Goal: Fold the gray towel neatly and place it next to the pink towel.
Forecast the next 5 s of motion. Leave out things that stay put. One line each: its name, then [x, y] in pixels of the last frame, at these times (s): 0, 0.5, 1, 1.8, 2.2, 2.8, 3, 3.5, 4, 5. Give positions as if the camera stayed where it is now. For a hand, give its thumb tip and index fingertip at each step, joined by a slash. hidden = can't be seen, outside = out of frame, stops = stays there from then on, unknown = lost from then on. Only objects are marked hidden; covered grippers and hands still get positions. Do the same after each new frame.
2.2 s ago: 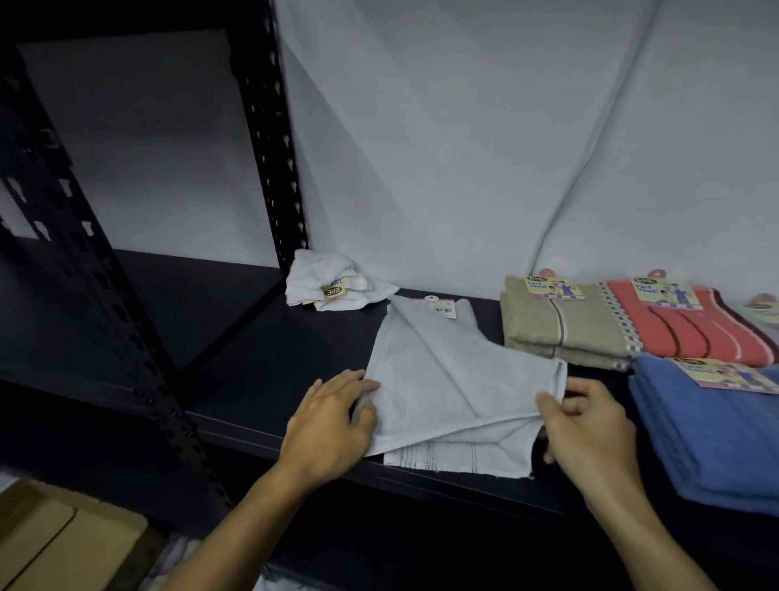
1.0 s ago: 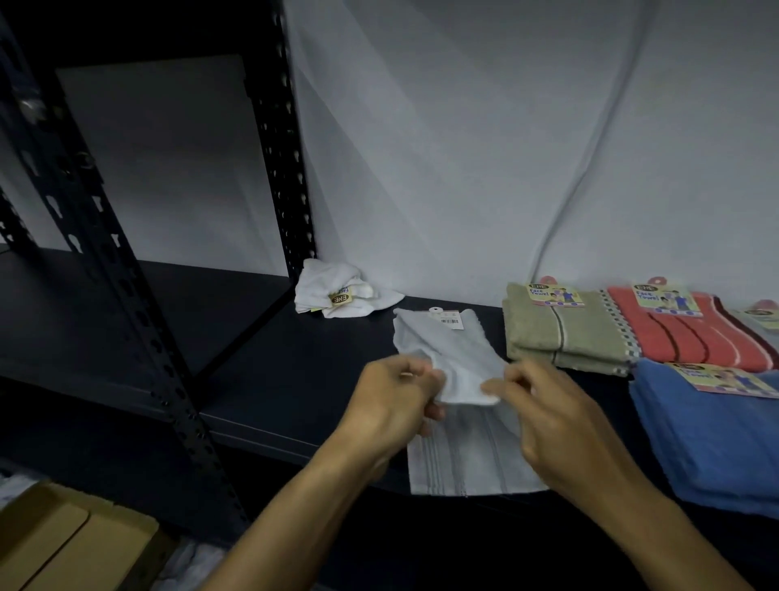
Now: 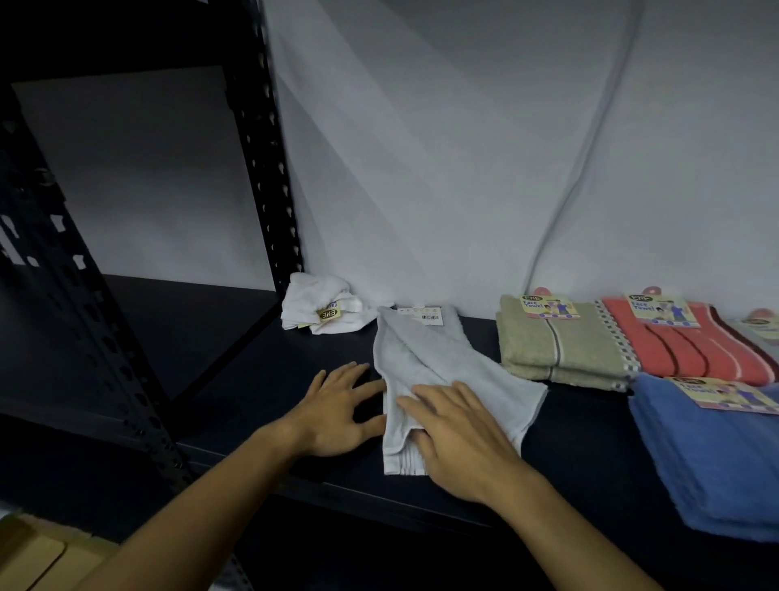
gray striped towel: [444, 380] [435, 397] [442, 387] [446, 393] stops
left hand: [392, 416]/[391, 376] [389, 423]/[391, 376] [387, 422]/[389, 379] [386, 432]/[383, 380] [382, 422]/[382, 383] [384, 351]/[374, 357] [393, 341]/[382, 347] [387, 345]/[373, 356] [387, 343]/[379, 355] [409, 344]/[400, 320]
right hand: [410, 422]/[392, 388] [491, 374]/[448, 360] [428, 427]/[406, 406] [418, 468]/[390, 448] [401, 479]/[386, 449] [396, 472]/[381, 446] [398, 472]/[380, 445] [399, 472]/[383, 449] [394, 483]/[382, 457] [387, 494]/[376, 460]

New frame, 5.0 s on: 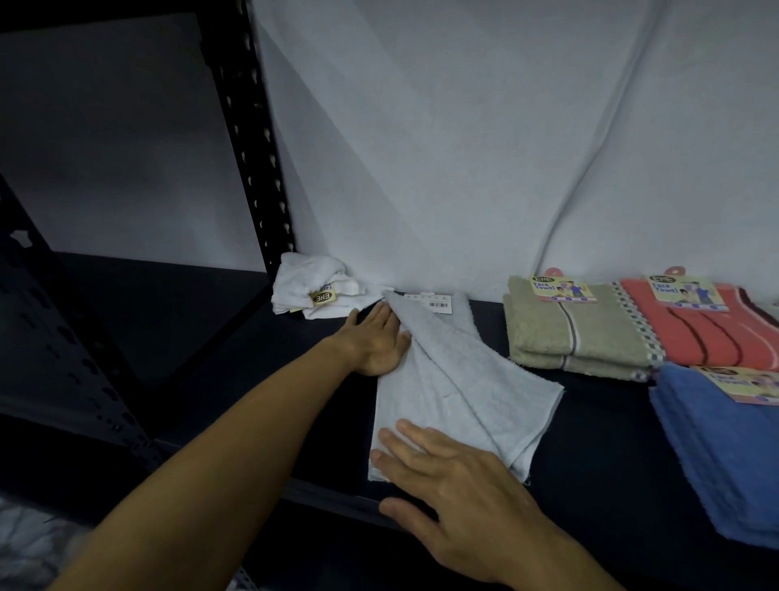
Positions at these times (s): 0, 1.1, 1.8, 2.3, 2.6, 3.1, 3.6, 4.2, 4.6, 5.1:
gray striped towel: [450, 383] [454, 389] [451, 391] [456, 392] [455, 391] [457, 393] [456, 394] [455, 392] [461, 390] [434, 382]
left hand: [409, 329]/[399, 303] [398, 466]/[394, 453] [423, 478]/[390, 491] [415, 481]/[387, 496] [398, 483]/[396, 488] [389, 498]/[397, 485] [396, 486]/[399, 478] [394, 497]/[400, 480] [381, 500]/[395, 477] [381, 481]/[384, 462]
right hand: [386, 500]/[373, 458] [539, 378]/[565, 383] [538, 473]/[518, 459] [580, 463]/[557, 459] [565, 389]/[564, 380] [529, 433]/[546, 423] [535, 434]/[555, 410] [558, 394]/[565, 402] [543, 338]/[560, 343] [397, 429]/[390, 420]

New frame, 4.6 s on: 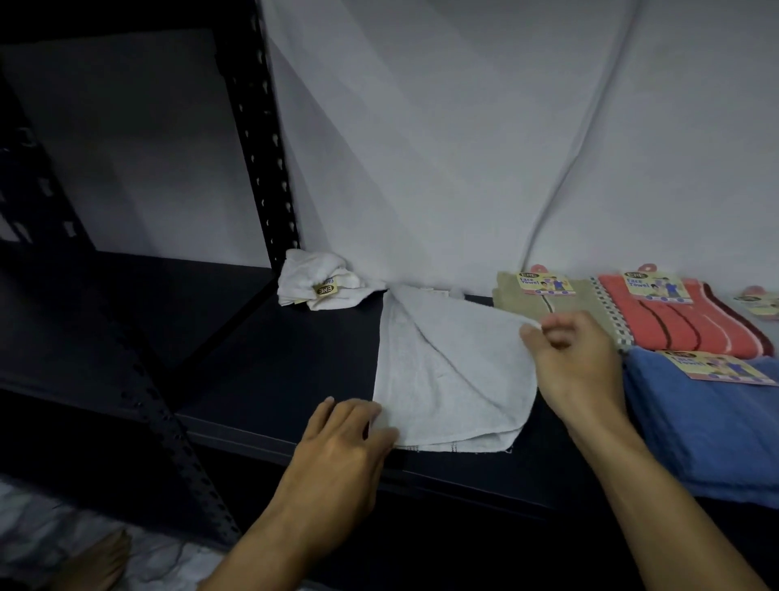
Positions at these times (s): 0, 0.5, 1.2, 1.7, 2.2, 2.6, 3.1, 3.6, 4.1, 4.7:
gray striped towel: [450, 368] [426, 360] [428, 368] [432, 369] [435, 365] [433, 365] [434, 363] [435, 371] [442, 366] [444, 369]
left hand: [379, 466]/[391, 446] [379, 445]/[382, 431] [373, 453]/[376, 434] [441, 462]/[436, 427] [445, 406]/[443, 409] [449, 406]/[442, 411] [455, 427]/[443, 424] [430, 320]/[414, 339] [418, 329]/[411, 303] [425, 326]/[401, 298]
right hand: [522, 322]/[536, 325] [394, 398]/[387, 391] [383, 441]/[370, 431] [490, 462]/[497, 454] [501, 447]/[501, 451] [521, 493]/[498, 471] [523, 476]/[514, 493] [543, 484]/[527, 500] [550, 464]/[536, 462] [567, 455]/[552, 464]

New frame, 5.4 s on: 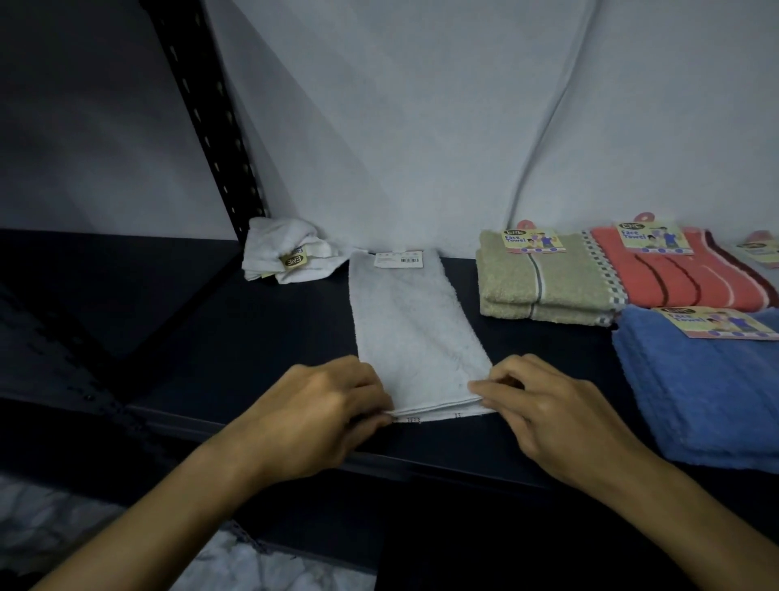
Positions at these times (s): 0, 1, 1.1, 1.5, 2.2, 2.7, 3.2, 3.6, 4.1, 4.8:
gray striped towel: [413, 334] [411, 332] [411, 334] [420, 348] [435, 403] [422, 358] [411, 376] [424, 317] [417, 366] [419, 373]
left hand: [392, 419]/[392, 414] [401, 380]/[391, 332] [393, 385]/[387, 336] [399, 445]/[394, 400] [385, 397]/[390, 390] [388, 307]/[372, 309] [387, 322]/[367, 329] [378, 279]/[374, 268] [359, 428]/[365, 403] [404, 359]/[398, 308]
right hand: [495, 412]/[472, 394] [434, 379]/[429, 333] [436, 384]/[432, 338] [444, 455]/[437, 377] [480, 406]/[469, 380] [453, 303]/[466, 311] [459, 324]/[464, 335] [462, 260]/[462, 238] [484, 413]/[467, 406] [435, 342]/[429, 305]

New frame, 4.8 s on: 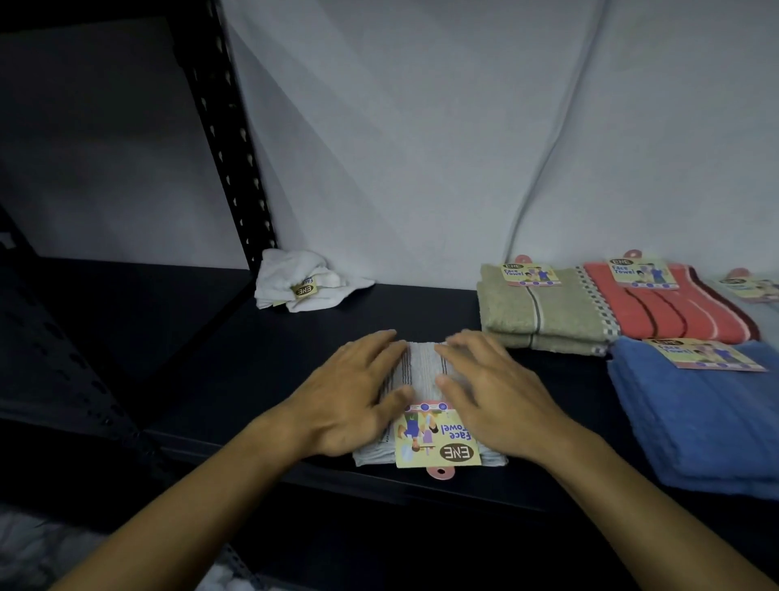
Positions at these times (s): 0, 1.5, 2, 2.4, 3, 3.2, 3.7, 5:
gray striped towel: [427, 400] [404, 395] [421, 416] [437, 429] [444, 409] [442, 414] [447, 411] outside
left hand: [414, 387]/[406, 337] [388, 382]/[404, 347] [410, 424]/[389, 425] [406, 405]/[402, 369] [434, 412]/[412, 363] [395, 380]/[376, 355] [409, 382]/[388, 407] [775, 273]/[742, 255]
right hand: [442, 371]/[435, 335] [396, 418]/[409, 417] [482, 409]/[434, 392] [468, 428]/[454, 379] [465, 426]/[452, 373] [475, 386]/[474, 356] [477, 379]/[496, 385] outside

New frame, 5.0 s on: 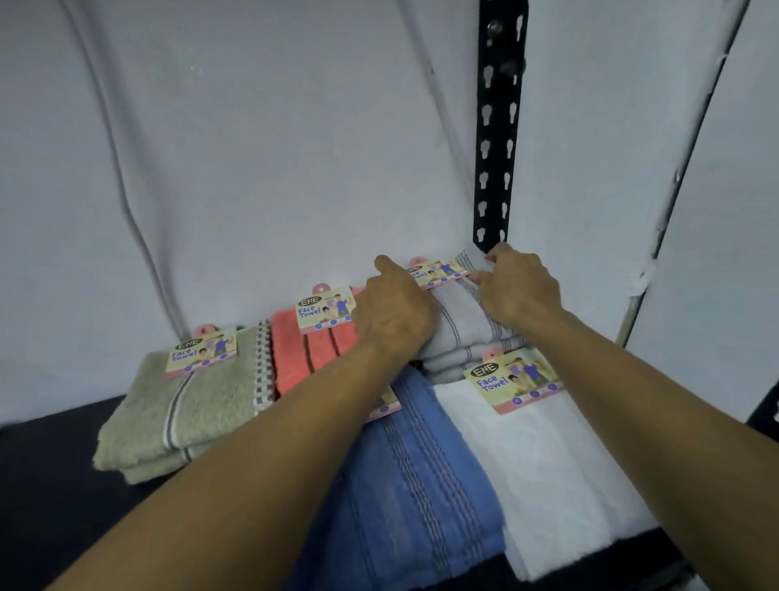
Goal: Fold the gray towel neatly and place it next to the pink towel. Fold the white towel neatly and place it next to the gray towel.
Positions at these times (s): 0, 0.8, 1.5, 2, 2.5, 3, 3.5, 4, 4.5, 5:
gray striped towel: [455, 305] [467, 301] [455, 307] [348, 331] stops
left hand: [413, 285]/[389, 272] [432, 279]/[414, 257] [448, 297]/[428, 274] [117, 393]/[124, 329] outside outside outside outside unknown
right hand: [475, 269]/[491, 257] [492, 250]/[498, 236] [469, 296]/[469, 274] [201, 335]/[200, 297] outside outside outside outside outside outside

